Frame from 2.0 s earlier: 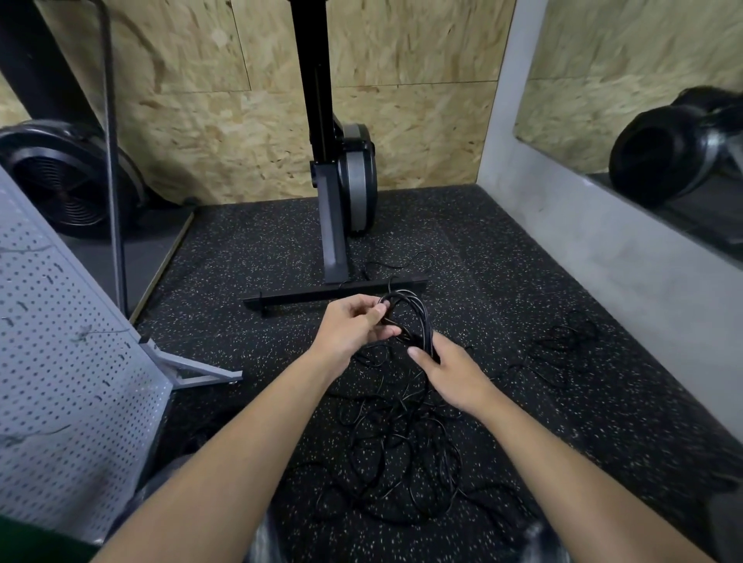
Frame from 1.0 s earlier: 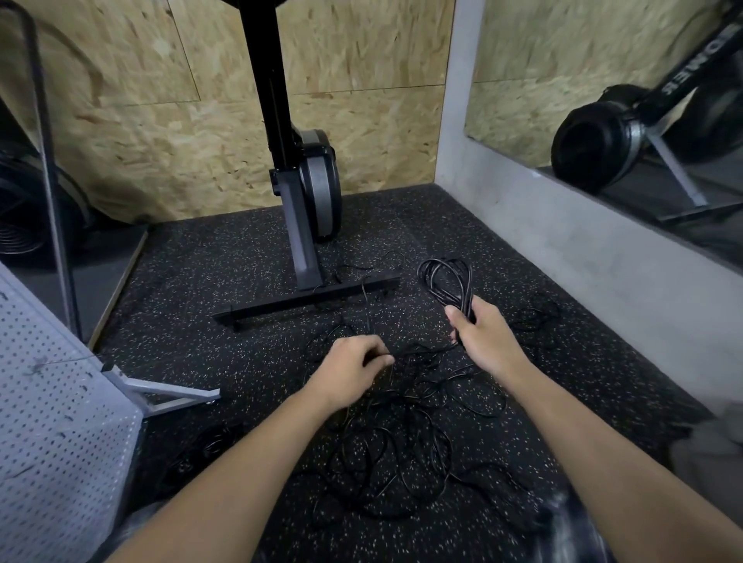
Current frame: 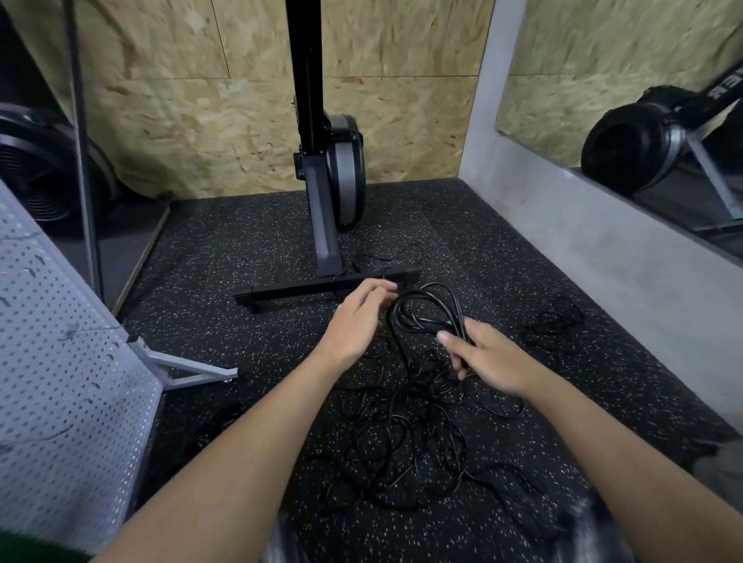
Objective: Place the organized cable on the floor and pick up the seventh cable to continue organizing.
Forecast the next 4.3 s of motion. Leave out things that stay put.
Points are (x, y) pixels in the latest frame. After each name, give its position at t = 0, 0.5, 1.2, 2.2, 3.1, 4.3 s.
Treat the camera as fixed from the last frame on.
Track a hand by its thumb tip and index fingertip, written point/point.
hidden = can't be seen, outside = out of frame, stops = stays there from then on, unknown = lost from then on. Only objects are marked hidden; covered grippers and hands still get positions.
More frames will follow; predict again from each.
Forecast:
thick black power cable: (430, 318) (444, 291) (438, 295) (463, 296) (445, 299) (464, 282)
left hand: (384, 288)/(403, 291) (400, 306)/(401, 314) (406, 303)/(411, 311) (423, 310)/(424, 308) (404, 300)/(397, 286) (426, 380)/(443, 366)
right hand: (437, 333)/(442, 348) (451, 311)/(444, 318) (433, 314)/(437, 336) (459, 306)/(461, 304) (444, 322)/(450, 337) (444, 297)/(443, 313)

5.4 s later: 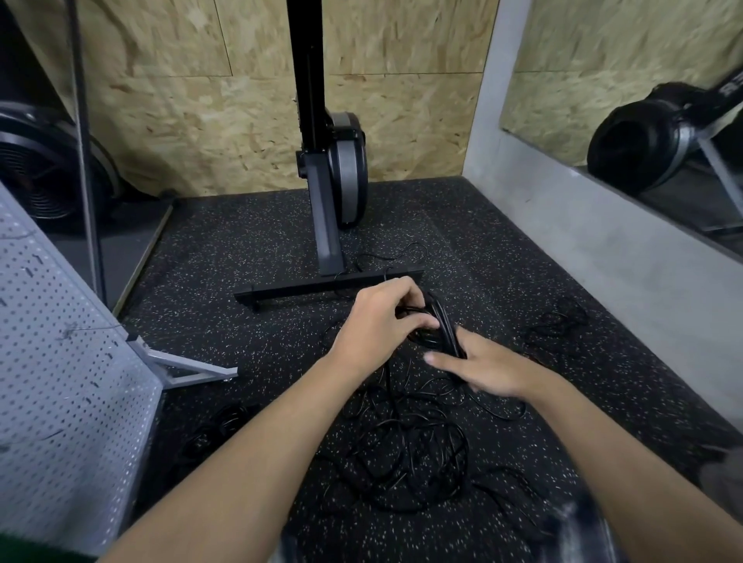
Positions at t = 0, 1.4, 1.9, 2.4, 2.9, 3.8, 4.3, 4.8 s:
thick black power cable: (437, 329) (437, 301) (484, 296) (488, 307) (448, 321) (448, 304) (447, 297) (457, 298)
left hand: (439, 322)/(419, 309) (405, 301)/(402, 306) (434, 408)/(444, 399) (417, 341)/(418, 340) (420, 313)/(414, 305) (400, 324)/(408, 296) (414, 307)/(408, 304) (425, 313)/(429, 324)
right hand: (424, 354)/(424, 334) (424, 327)/(417, 338) (460, 308)/(453, 313) (470, 322)/(471, 317) (440, 326)/(435, 317) (444, 324)/(452, 347) (440, 322)/(430, 315) (439, 320)/(430, 335)

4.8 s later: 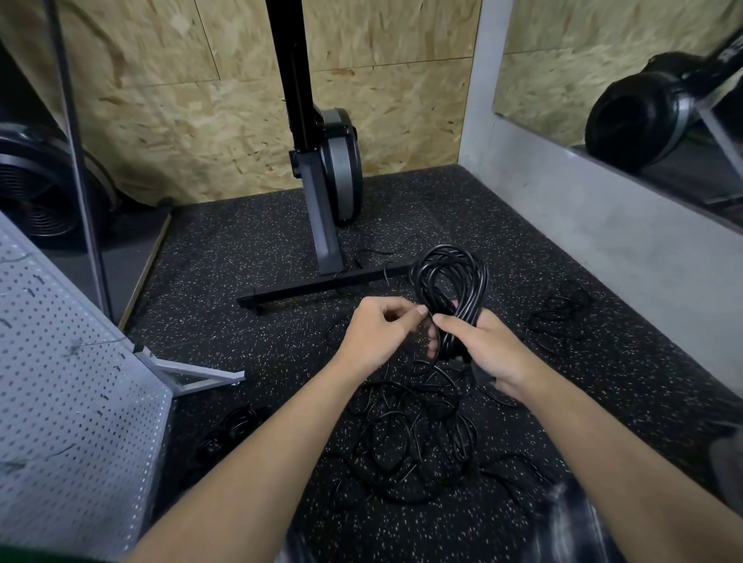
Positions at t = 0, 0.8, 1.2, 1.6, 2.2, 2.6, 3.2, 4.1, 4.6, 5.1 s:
thick black power cable: (452, 291) (474, 279) (496, 269) (482, 272) (430, 324) (422, 329) (436, 304) (465, 286) (474, 278) (498, 267)
left hand: (420, 309)/(425, 319) (434, 329)/(425, 327) (412, 325)/(390, 336) (420, 297)/(420, 293) (428, 305)/(416, 288) (404, 282)/(410, 295) (394, 312)/(394, 312) (425, 376)/(441, 357) (459, 392)/(460, 384) (422, 361)/(414, 371)
right hand: (435, 314)/(427, 330) (463, 305)/(462, 294) (478, 290)/(478, 274) (465, 293)/(463, 276) (420, 310)/(408, 308) (416, 351)/(416, 355) (431, 328)/(428, 314) (442, 310)/(443, 317) (447, 300)/(449, 309) (468, 289)/(479, 289)

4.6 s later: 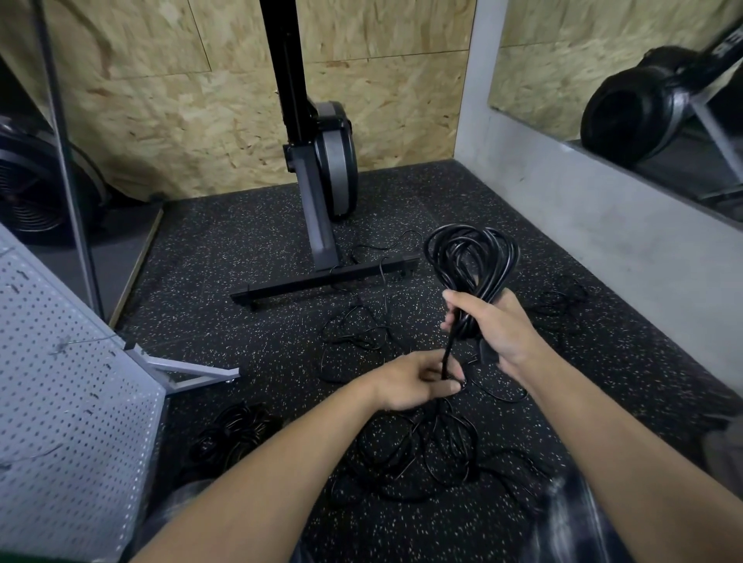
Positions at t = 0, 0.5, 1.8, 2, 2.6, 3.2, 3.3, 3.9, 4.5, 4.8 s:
thick black power cable: (471, 273) (495, 261) (424, 375) (411, 389) (398, 368) (436, 275) (445, 267) (441, 324) (402, 360) (402, 357)
left hand: (456, 388)/(457, 380) (419, 357)/(410, 367) (438, 342)/(444, 337) (432, 354)/(432, 336) (406, 324)/(395, 334) (406, 330)/(418, 340) (416, 337)/(419, 349) (422, 322)/(422, 317) (414, 330)/(399, 318) (409, 318)/(406, 313)
right hand: (444, 295)/(445, 304) (465, 284)/(476, 284) (425, 391)/(449, 402) (426, 406)/(439, 404) (412, 389)/(406, 330) (435, 305)/(448, 287) (444, 292)/(457, 276) (447, 357)/(449, 303) (423, 376)/(408, 327) (422, 369)/(405, 311)

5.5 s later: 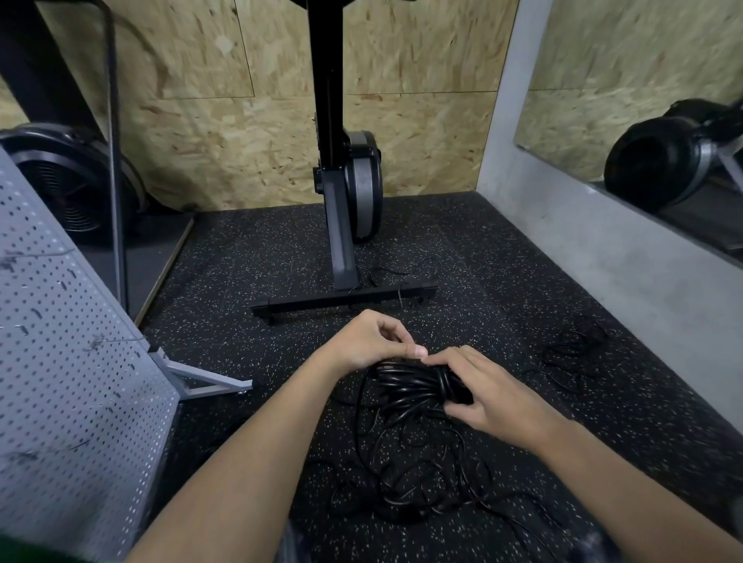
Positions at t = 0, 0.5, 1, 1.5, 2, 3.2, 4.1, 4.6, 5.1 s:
thick black power cable: (418, 389) (461, 316) (468, 331) (427, 377) (430, 371) (476, 315) (414, 389) (465, 311) (490, 327)
left hand: (426, 351)/(414, 351) (407, 346)/(421, 369) (452, 347)/(444, 351) (436, 350)/(413, 336) (422, 334)/(416, 328) (433, 363)/(436, 374) (421, 347)/(417, 346) (400, 331)/(409, 345) (449, 369)/(449, 370)
right hand: (440, 402)/(422, 361) (470, 349)/(478, 322) (473, 361)/(474, 318) (441, 399)/(436, 349) (441, 392)/(429, 354) (477, 333)/(494, 308) (428, 413)/(413, 359) (472, 347)/(482, 300) (495, 350)/(503, 310)

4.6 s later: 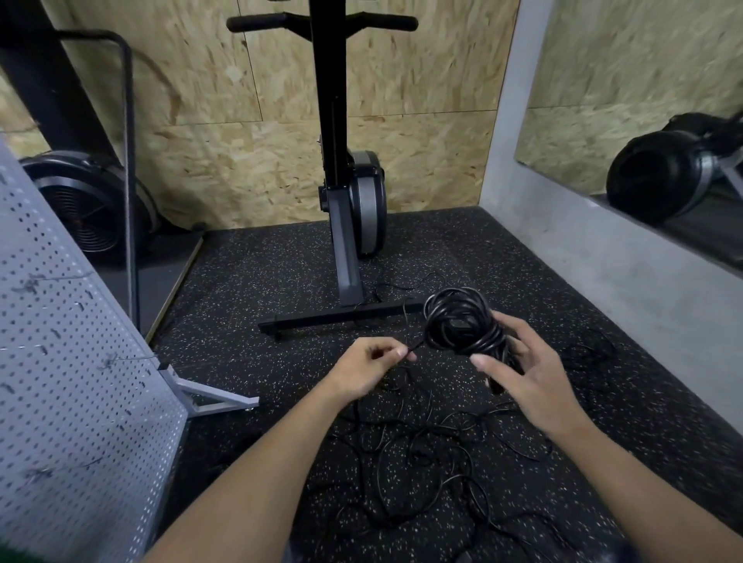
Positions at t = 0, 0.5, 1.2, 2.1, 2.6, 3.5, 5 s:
thick black power cable: (467, 327) (493, 343) (434, 401) (475, 328) (471, 366) (436, 408) (484, 348)
left hand: (404, 347)/(413, 361) (453, 385)/(453, 386) (432, 366)/(410, 357) (430, 377)/(434, 389) (444, 368)/(434, 367) (416, 367)/(399, 365) (445, 396)/(455, 399)
right hand: (474, 363)/(483, 317) (499, 366)/(506, 325) (450, 419)/(426, 372) (480, 352)/(495, 305) (483, 381)/(477, 337) (456, 426)/(432, 381) (491, 362)/(497, 320)

